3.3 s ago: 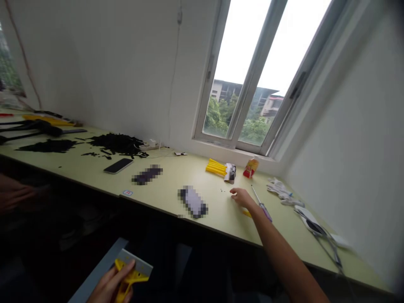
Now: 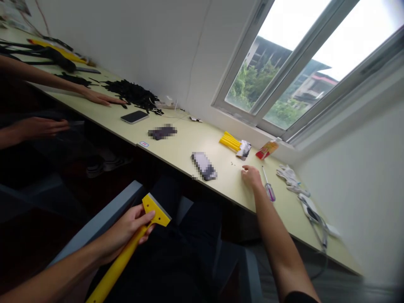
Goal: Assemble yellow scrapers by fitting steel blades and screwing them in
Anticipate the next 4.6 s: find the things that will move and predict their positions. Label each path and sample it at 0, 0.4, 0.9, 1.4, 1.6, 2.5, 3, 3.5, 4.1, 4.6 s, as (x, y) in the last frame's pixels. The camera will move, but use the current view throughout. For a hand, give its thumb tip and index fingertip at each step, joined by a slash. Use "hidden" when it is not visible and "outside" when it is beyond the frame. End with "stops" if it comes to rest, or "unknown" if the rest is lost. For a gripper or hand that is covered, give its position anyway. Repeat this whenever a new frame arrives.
yellow scraper with steel blade: (131, 244) (133, 243) (126, 250) (127, 254) (127, 251) (124, 266) (121, 267) (122, 260) (146, 227) (144, 222)
yellow scraper clamp plate: (156, 210) (152, 211) (146, 218) (153, 218) (153, 216) (147, 232) (144, 236) (148, 230) (162, 220) (164, 212)
left hand: (157, 211)/(156, 218) (159, 210)/(156, 213) (155, 215)/(152, 218) (155, 217)/(154, 223) (157, 214)/(155, 220) (161, 226)/(158, 227) (161, 228)/(157, 229) (162, 225)/(158, 229) (154, 234)/(164, 204) (149, 220)/(162, 197)
right hand: (239, 169)/(241, 168) (241, 173)/(242, 175) (239, 173)/(239, 173) (235, 169)/(238, 167) (232, 164)/(233, 162) (155, 216)/(153, 218) (155, 218)/(154, 214) (154, 218)/(156, 201) (164, 215)/(169, 197) (229, 170)/(227, 169)

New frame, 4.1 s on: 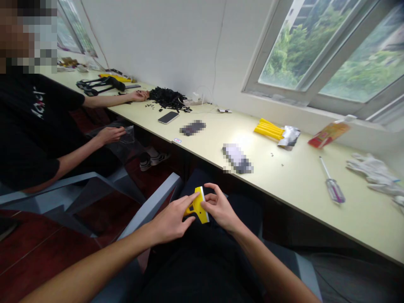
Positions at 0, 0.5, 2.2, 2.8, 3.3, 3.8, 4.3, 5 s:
yellow scraper with steel blade: (188, 210) (186, 206) (183, 199) (166, 213) (168, 214) (169, 218) (172, 213) (181, 202)
yellow scraper clamp plate: (201, 205) (198, 199) (193, 193) (177, 180) (178, 182) (181, 188) (183, 185) (188, 173)
left hand: (194, 217)/(201, 193) (190, 205)/(199, 186) (190, 199)/(193, 191) (183, 184)/(181, 192) (184, 189)/(183, 196) (189, 193)/(186, 202) (189, 190)/(186, 198) (196, 177)/(192, 184)
right hand: (202, 202)/(205, 187) (269, 161)/(266, 160) (286, 161)/(289, 161) unknown

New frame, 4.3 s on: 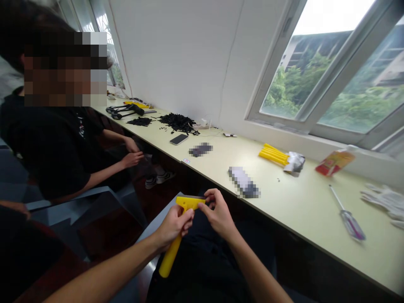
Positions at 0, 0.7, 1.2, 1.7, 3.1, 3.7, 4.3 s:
yellow scraper with steel blade: (178, 233) (187, 221) (235, 162) (256, 149) (256, 153) (254, 154) (250, 147)
yellow scraper clamp plate: (190, 204) (195, 192) (241, 148) (264, 140) (264, 145) (262, 146) (257, 138)
screwdriver with clear purple handle: (345, 214) (345, 214) (342, 212) hidden (318, 147) (309, 142) (298, 133)
left hand: (196, 209)/(192, 217) (203, 197)/(199, 203) (245, 154)/(241, 157) (268, 144)/(263, 147) (269, 149)/(263, 151) (267, 151)/(262, 151) (262, 143)/(257, 144)
right hand: (201, 203)/(204, 197) (218, 193)/(219, 186) (336, 219)/(347, 218) unknown

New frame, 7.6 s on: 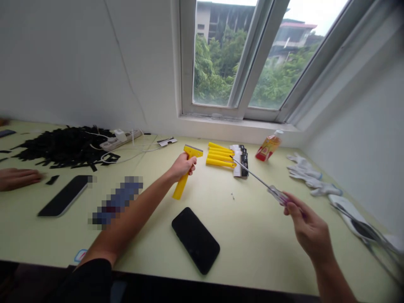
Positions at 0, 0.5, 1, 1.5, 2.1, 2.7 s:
yellow scraper with steel blade: (186, 171) (191, 176) (188, 174) (192, 174) (191, 172) (203, 171)
yellow scraper clamp plate: (193, 151) (201, 155) (197, 153) (202, 153) (207, 156) (213, 163)
screwdriver with clear purple handle: (270, 189) (268, 214) (291, 219) stops
left hand: (200, 160)/(196, 161) (207, 163)/(204, 166) (203, 160)/(200, 164) (206, 158)/(203, 153) (208, 167)/(200, 164) (209, 174)/(206, 171)
right hand: (288, 203)/(285, 193) (269, 216)/(266, 209) (235, 197)/(232, 198) (231, 185)/(229, 185) (239, 195)/(234, 193) (229, 177)/(231, 175)

